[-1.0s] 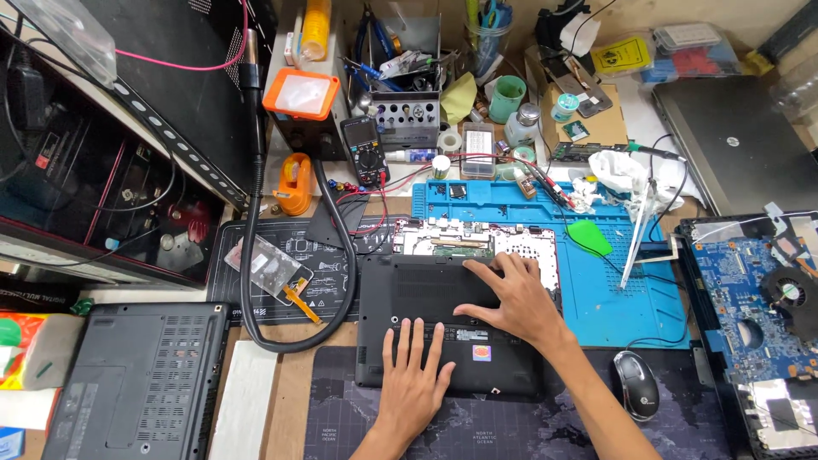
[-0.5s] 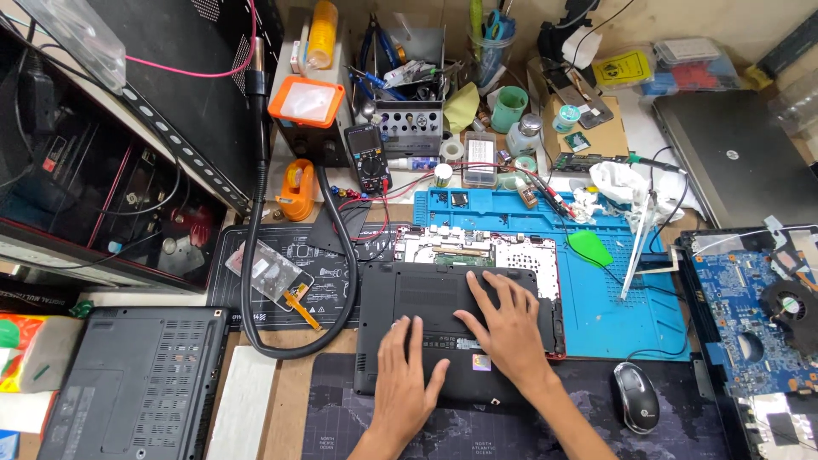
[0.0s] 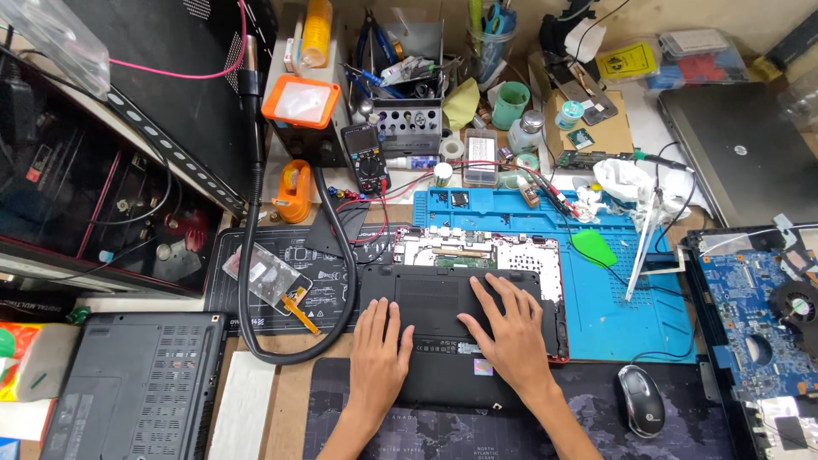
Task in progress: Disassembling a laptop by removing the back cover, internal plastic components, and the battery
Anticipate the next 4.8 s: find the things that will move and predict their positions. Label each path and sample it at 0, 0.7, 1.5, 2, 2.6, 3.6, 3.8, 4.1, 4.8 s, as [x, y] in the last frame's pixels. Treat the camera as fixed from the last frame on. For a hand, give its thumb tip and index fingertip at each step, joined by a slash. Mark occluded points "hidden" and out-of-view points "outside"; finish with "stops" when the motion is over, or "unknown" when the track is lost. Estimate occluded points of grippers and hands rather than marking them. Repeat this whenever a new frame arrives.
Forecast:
left hand: [411, 331]/[396, 305] [410, 329]/[396, 306] [410, 328]/[398, 304] [412, 329]/[395, 302] [417, 314]/[399, 282] [415, 296]/[400, 275] [417, 297]/[402, 274] [428, 301]/[423, 270] [502, 302]/[496, 271]
right hand: [463, 318]/[472, 281] [540, 290]/[535, 274] [537, 296]/[537, 292] [531, 273]/[529, 283] [528, 268]/[530, 273] [528, 268]/[528, 270] [527, 268]/[529, 270] [527, 267]/[536, 269] [524, 270]/[538, 275]

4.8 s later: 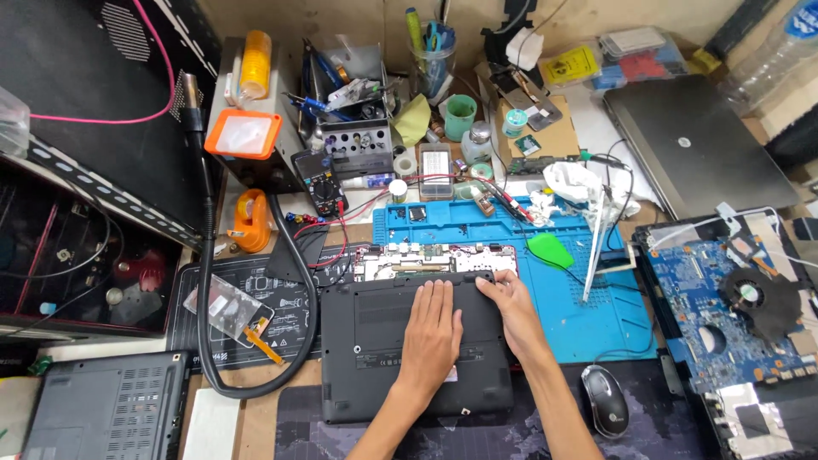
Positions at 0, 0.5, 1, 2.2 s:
left hand: [460, 313]/[450, 283] [406, 315]/[390, 287] [407, 317]/[393, 289] [417, 374]/[400, 343]
right hand: [478, 279]/[494, 283] [472, 279]/[477, 282] stops

